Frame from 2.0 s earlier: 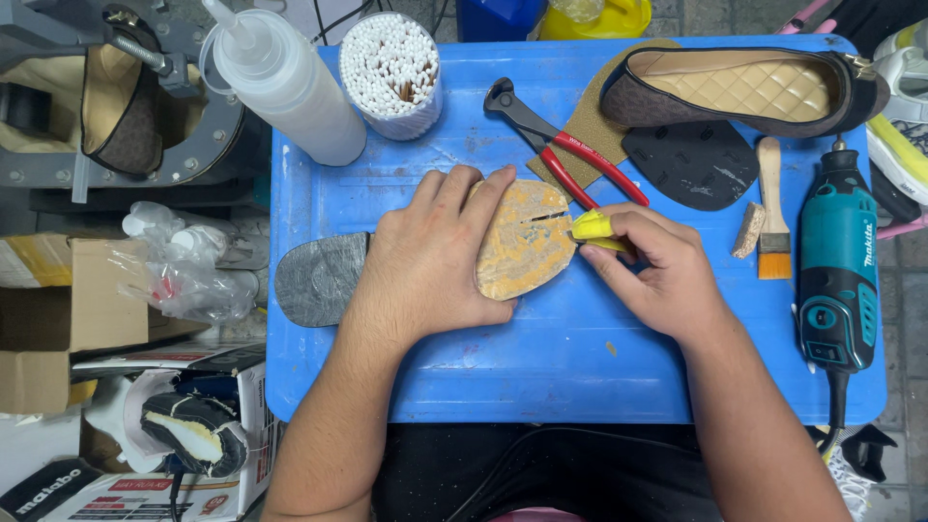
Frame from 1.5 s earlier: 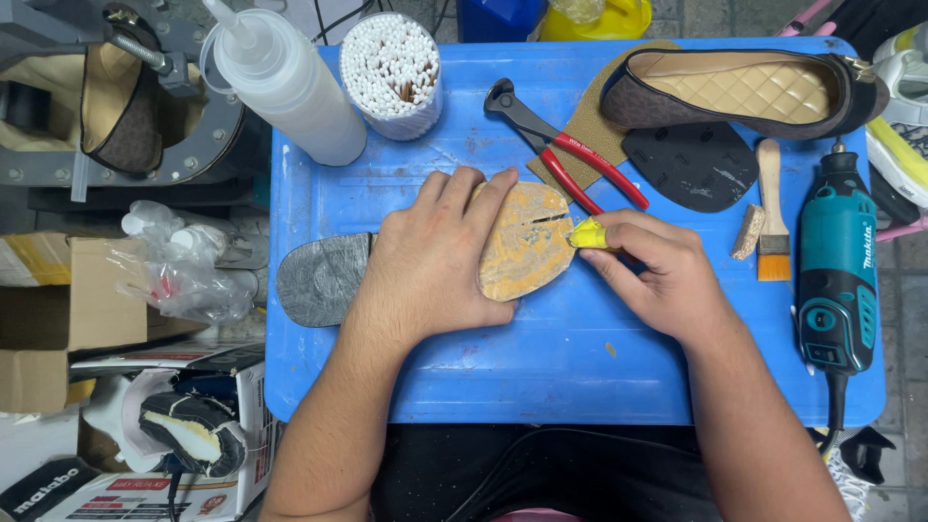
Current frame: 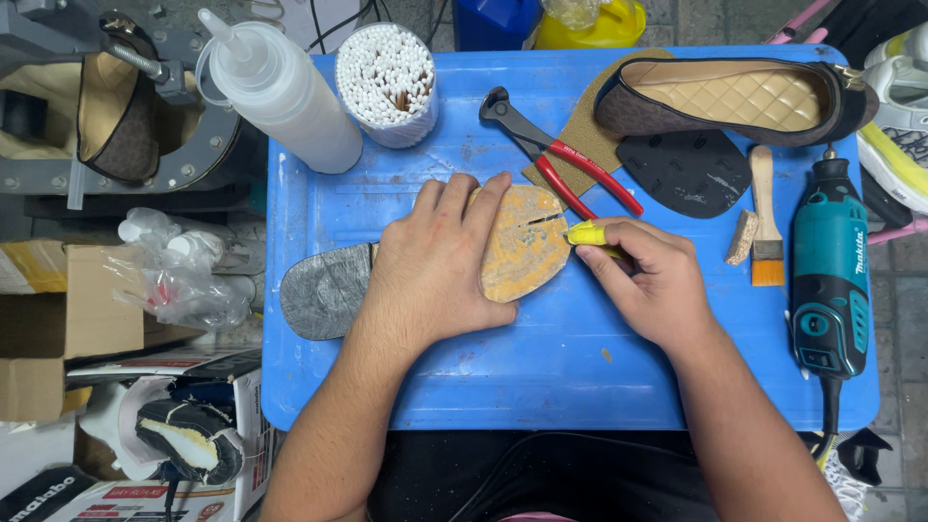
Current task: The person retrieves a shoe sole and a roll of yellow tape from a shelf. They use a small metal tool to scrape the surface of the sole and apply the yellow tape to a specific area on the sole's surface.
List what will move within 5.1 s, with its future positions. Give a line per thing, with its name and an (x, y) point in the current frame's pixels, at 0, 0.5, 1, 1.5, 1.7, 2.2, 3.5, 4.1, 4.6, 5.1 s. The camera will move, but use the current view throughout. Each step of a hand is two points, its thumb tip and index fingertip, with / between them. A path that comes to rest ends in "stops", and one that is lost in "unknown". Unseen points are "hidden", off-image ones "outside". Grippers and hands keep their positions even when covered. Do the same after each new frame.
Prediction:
dark shoe with worn tan sole and black heel: (426, 267) (427, 267) (426, 265) (412, 288) (412, 283) (415, 278) (418, 278) (430, 288) stops
small yellow-handled metal scraping tool: (603, 249) (596, 249) (622, 233) (612, 239) (590, 245) (582, 249) (596, 246) (587, 262) (599, 270) (596, 276)
left hand: (502, 308)/(497, 174) (503, 306)/(496, 172) (506, 308)/(488, 156) (446, 327)/(446, 184) (454, 327)/(451, 186) (459, 322)/(458, 186) (462, 330)/(458, 186) (525, 331)/(501, 202) (543, 261)/(500, 239) (541, 253)/(498, 232)
right hand: (583, 250)/(584, 235) (576, 248)/(582, 236) (597, 225)/(609, 217) (587, 240)/(596, 223) (572, 251)/(577, 233) (566, 257)/(572, 232) (584, 253)/(582, 227) (594, 257)/(598, 247) (592, 282)/(600, 273) (580, 289)/(593, 282)

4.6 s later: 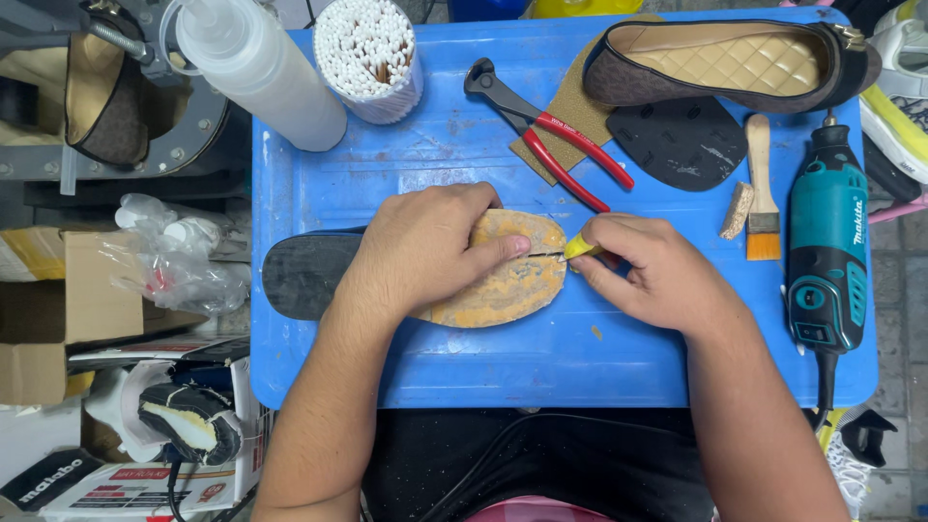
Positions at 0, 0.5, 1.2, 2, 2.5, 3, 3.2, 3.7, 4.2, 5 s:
small yellow-handled metal scraping tool: (586, 254) (584, 261) (580, 268) (587, 281) (583, 253) (583, 254) (580, 256) (581, 253) (579, 262) (574, 268)
left hand: (527, 245)/(486, 223) (525, 237)/(484, 216) (525, 242)/(488, 219) (521, 233)/(487, 215) (520, 224)/(483, 211) (522, 220)/(486, 208) (522, 221)/(486, 209) (520, 222)/(485, 209) (521, 234)/(487, 221) (521, 237)/(487, 224)
right hand: (579, 266)/(587, 257) (567, 274)/(580, 267) (567, 280)/(582, 276) (564, 292)/(590, 286) (579, 260)/(579, 251) (578, 256)/(579, 252) (575, 263)/(576, 258) (576, 256)/(577, 251) (573, 270)/(578, 268) (565, 280)/(573, 274)

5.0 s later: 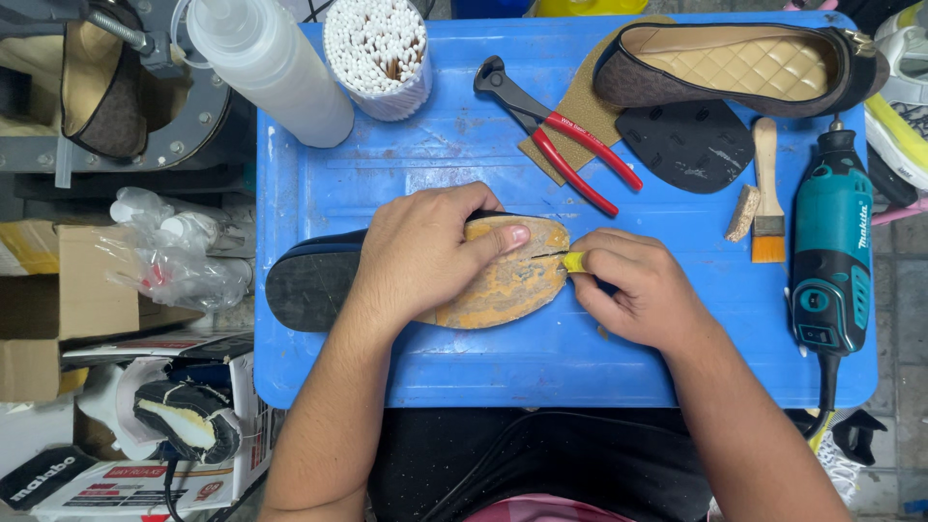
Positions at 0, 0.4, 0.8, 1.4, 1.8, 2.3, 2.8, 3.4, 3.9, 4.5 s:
small yellow-handled metal scraping tool: (581, 268) (582, 268) (583, 260) (579, 257) (593, 249) (601, 235) (599, 228) (581, 225) (579, 230) (595, 248)
left hand: (529, 236)/(494, 222) (530, 238)/(495, 223) (524, 225)/(488, 212) (524, 216)/(490, 204) (525, 214)/(490, 204) (528, 265)/(551, 216) (500, 304)/(513, 167) (510, 303)/(512, 167) stops
right hand: (572, 280)/(580, 274) (566, 279)/(580, 275) (569, 269)/(580, 263) (565, 267)/(573, 262) (577, 254)/(588, 249) (595, 232)/(597, 217) (588, 240)/(594, 228) (573, 236)/(577, 220) (570, 229)/(578, 218) (571, 256)/(584, 240)

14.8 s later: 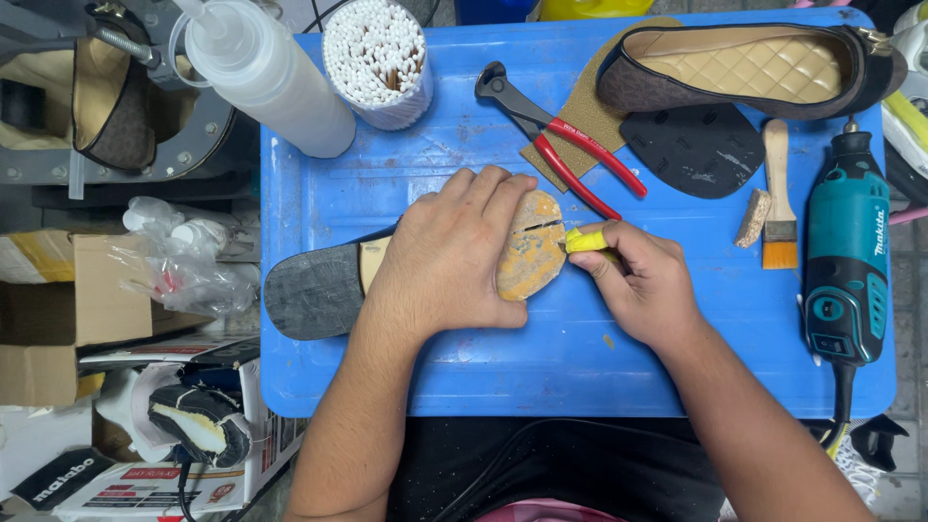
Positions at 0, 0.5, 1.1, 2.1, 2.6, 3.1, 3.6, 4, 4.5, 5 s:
dark shoe with worn tan sole and black heel: (415, 267) (417, 267) (423, 250) (427, 239) stops
small yellow-handled metal scraping tool: (589, 248) (585, 249) (613, 234) (586, 250) (587, 252) (585, 253) stops
left hand: (510, 305)/(521, 180) (509, 305)/(521, 182) (529, 302)/(548, 178) (531, 271)/(543, 204) (533, 272)/(544, 202) (533, 275)/(542, 204) (534, 274)/(544, 204) (527, 275)/(541, 205) stops
right hand: (574, 253)/(579, 242) (570, 253)/(578, 244) (601, 244)/(607, 231) (587, 249)/(587, 249) (591, 251)/(589, 251) (591, 254)/(593, 254) (592, 257)/(589, 256) stops

